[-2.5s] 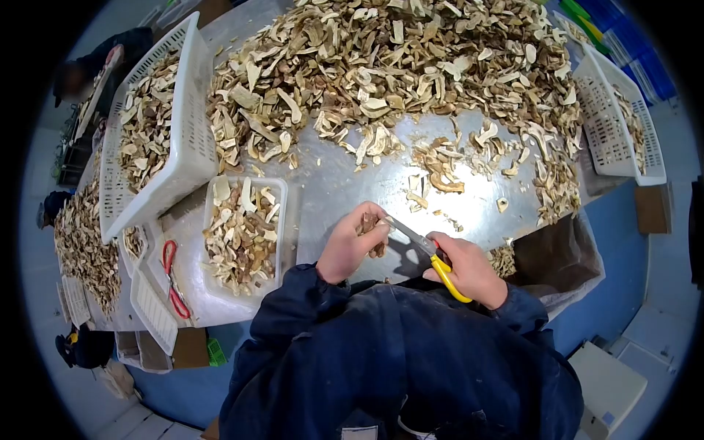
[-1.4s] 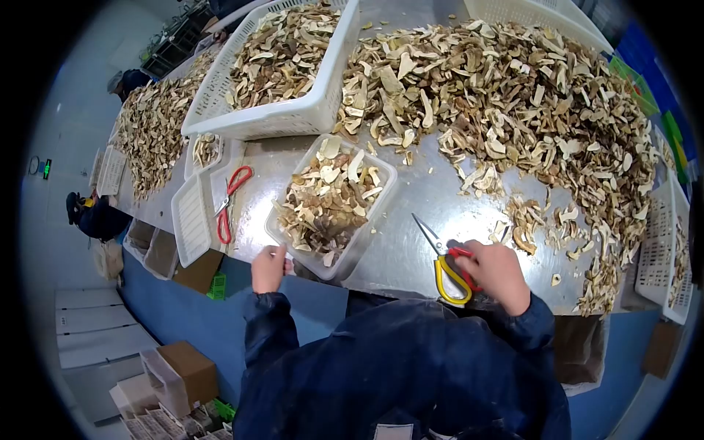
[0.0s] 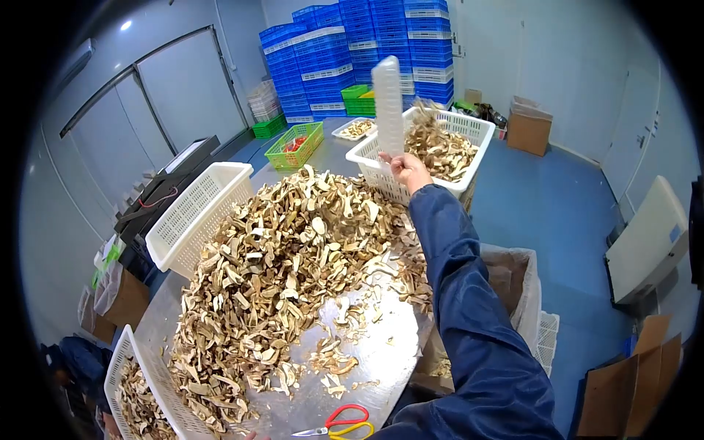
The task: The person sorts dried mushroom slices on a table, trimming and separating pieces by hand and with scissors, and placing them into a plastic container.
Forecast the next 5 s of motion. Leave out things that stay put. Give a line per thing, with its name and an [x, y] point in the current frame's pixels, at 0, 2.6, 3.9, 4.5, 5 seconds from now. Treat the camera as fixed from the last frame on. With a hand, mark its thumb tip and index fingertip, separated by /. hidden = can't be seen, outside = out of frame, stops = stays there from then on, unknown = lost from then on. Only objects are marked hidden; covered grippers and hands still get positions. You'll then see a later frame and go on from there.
scissors with red and yellow handles: [336, 427] [336, 427] [332, 422] [344, 422] [350, 422]
shallow translucent plastic container: [387, 108] outside stops
handful of dried mushroom pieces: hidden hidden [286, 427] [291, 424] [304, 417]
left hand: outside/[253, 432] outside/[293, 433] [281, 433]/[278, 419] [285, 428]/[298, 424] [298, 419]/[310, 421]
right hand: [392, 157]/[387, 154] [407, 138]/[412, 141] [343, 426]/[322, 407] outside/[337, 414] [349, 438]/[352, 420]

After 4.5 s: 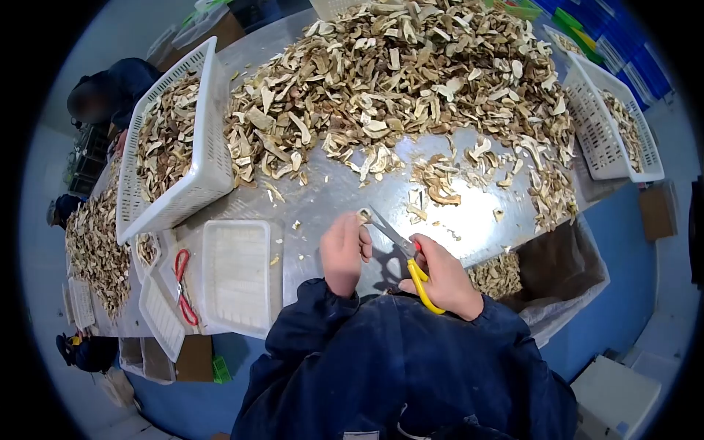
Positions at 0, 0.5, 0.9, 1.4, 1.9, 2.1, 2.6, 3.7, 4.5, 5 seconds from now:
scissors with red and yellow handles: [409, 255] [412, 261] [425, 263] [427, 265] [387, 261] stops
handful of dried mushroom pieces: [363, 217] [381, 218] [385, 224] [385, 233] [347, 222] [352, 216] [379, 205] [410, 212] [410, 193] [413, 233]
loose mushroom scraps: [436, 180] [436, 180] [436, 180] [436, 180] [436, 180] [435, 178] [544, 191] [511, 155] hidden hidden
left hand: [353, 217]/[369, 222] [374, 217]/[381, 227] [380, 221]/[385, 235] [378, 237]/[380, 243] [342, 216]/[356, 225] [348, 214]/[361, 221] [374, 201]/[387, 209] [416, 195]/[426, 190] [405, 179]/[419, 179] [428, 226]/[428, 241]
right hand: [400, 286]/[416, 243] [403, 278]/[418, 261] [414, 282]/[430, 258] [418, 278]/[438, 264] [375, 231]/[383, 220] [352, 187]/[357, 167] [539, 235]/[547, 228] [518, 160]/[523, 168] [430, 193]/[429, 199] [430, 212]/[432, 225]

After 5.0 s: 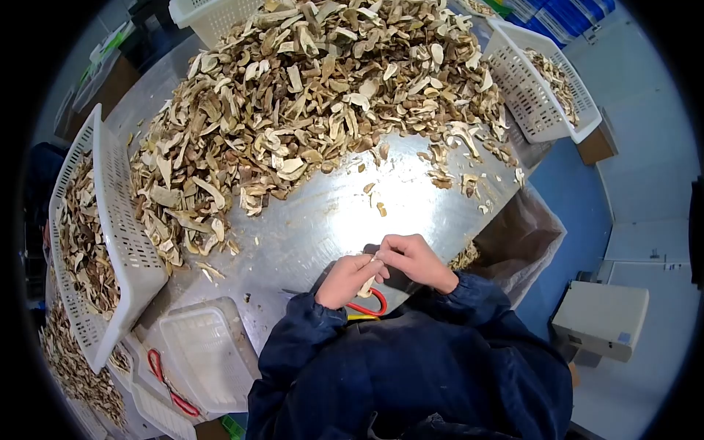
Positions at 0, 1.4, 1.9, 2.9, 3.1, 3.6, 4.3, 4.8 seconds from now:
handful of dried mushroom pieces: [367, 279] [344, 256] [337, 256] [335, 257] [333, 259] [332, 260] [331, 262] [330, 266]
left hand: [381, 267]/[384, 279] [357, 253]/[358, 253] [350, 248]/[354, 237] [331, 241]/[339, 227] [328, 242]/[338, 226] stops
right hand: [379, 254]/[384, 264] [365, 251]/[371, 256] [398, 185]/[404, 195] [394, 153]/[394, 159] [381, 158]/[385, 161] [352, 185]/[356, 183] [351, 193]/[348, 191] [364, 168]/[363, 175]

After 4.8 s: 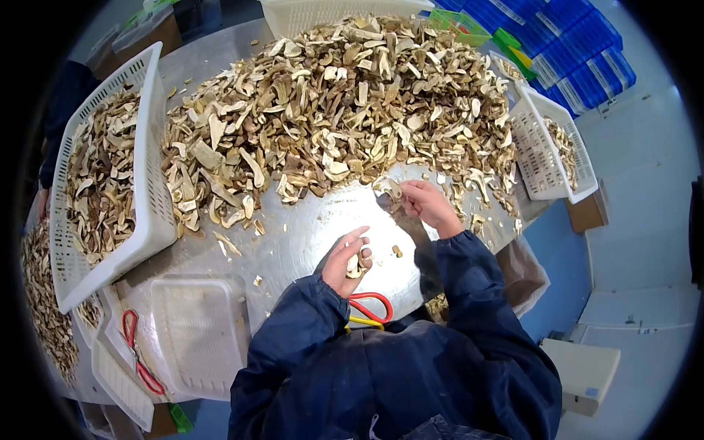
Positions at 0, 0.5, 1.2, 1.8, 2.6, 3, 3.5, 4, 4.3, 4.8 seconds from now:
curved pale mushroom slice: [388, 187] [370, 243] [370, 243] [380, 252] [364, 242] hidden hidden hidden hidden hidden
left hand: [361, 241]/[365, 228] [365, 243]/[367, 238] [365, 241]/[371, 240] [374, 250]/[377, 250] [358, 239]/[359, 240] [345, 236]/[344, 231] [343, 235]/[345, 226] [345, 231]/[352, 215] [357, 238]/[366, 231] [363, 242]/[372, 238]
right hand: [402, 187]/[398, 193] [384, 237]/[376, 246] [390, 245]/[389, 247] [384, 251]/[385, 255] [373, 240]/[373, 251] [390, 235]/[385, 233] [385, 169]/[393, 173] [381, 228]/[381, 226] [385, 230]/[380, 225] [377, 192]/[375, 191]

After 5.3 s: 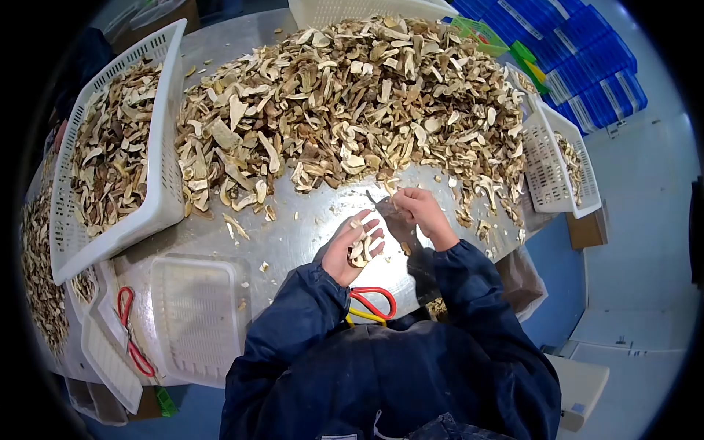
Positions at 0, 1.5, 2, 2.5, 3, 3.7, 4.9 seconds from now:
handful of dried mushroom pieces: [360, 250] [355, 252] [355, 247] [356, 247] [357, 248] [334, 247] [192, 330]
broad white mushroom slice: hidden [355, 180] [348, 194] [359, 231] [360, 234] [330, 233] hidden
left hand: [360, 226]/[367, 212] [352, 224]/[358, 221] [346, 222]/[355, 215] [345, 221]/[354, 212] [345, 222]/[358, 215] [311, 224]/[321, 212] [330, 288]/[340, 297]
right hand: [396, 199]/[394, 206] [373, 180]/[373, 169] [358, 196]/[362, 189] [377, 188]/[378, 184] [371, 174]/[373, 176] [380, 212]/[373, 205] [359, 222]/[362, 208]

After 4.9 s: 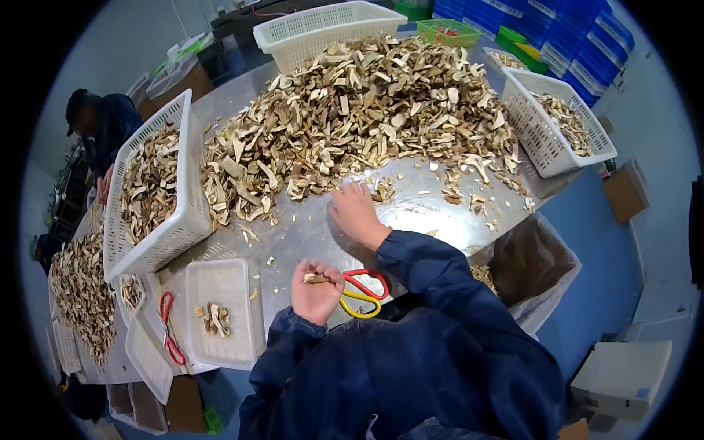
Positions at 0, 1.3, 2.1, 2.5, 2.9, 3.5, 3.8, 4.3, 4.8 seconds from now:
few small brown mushroom pieces: [316, 278] [332, 283] [326, 231] [324, 219] [321, 222] [325, 235] stops
left hand: [306, 260]/[313, 266] [325, 262]/[334, 259] [322, 210]/[329, 209] [324, 202]/[331, 198] [318, 204]/[323, 200] [327, 218]/[331, 215] [329, 218]/[334, 215] [328, 218]/[334, 214] [321, 212]/[329, 203]
right hand: [335, 210]/[337, 199] [407, 205]/[403, 197] [406, 129]/[402, 114] [392, 161]/[368, 151] [387, 144]/[379, 127] [366, 205]/[363, 199] [358, 199]/[357, 191] [349, 200]/[357, 195] [346, 206]/[350, 208]

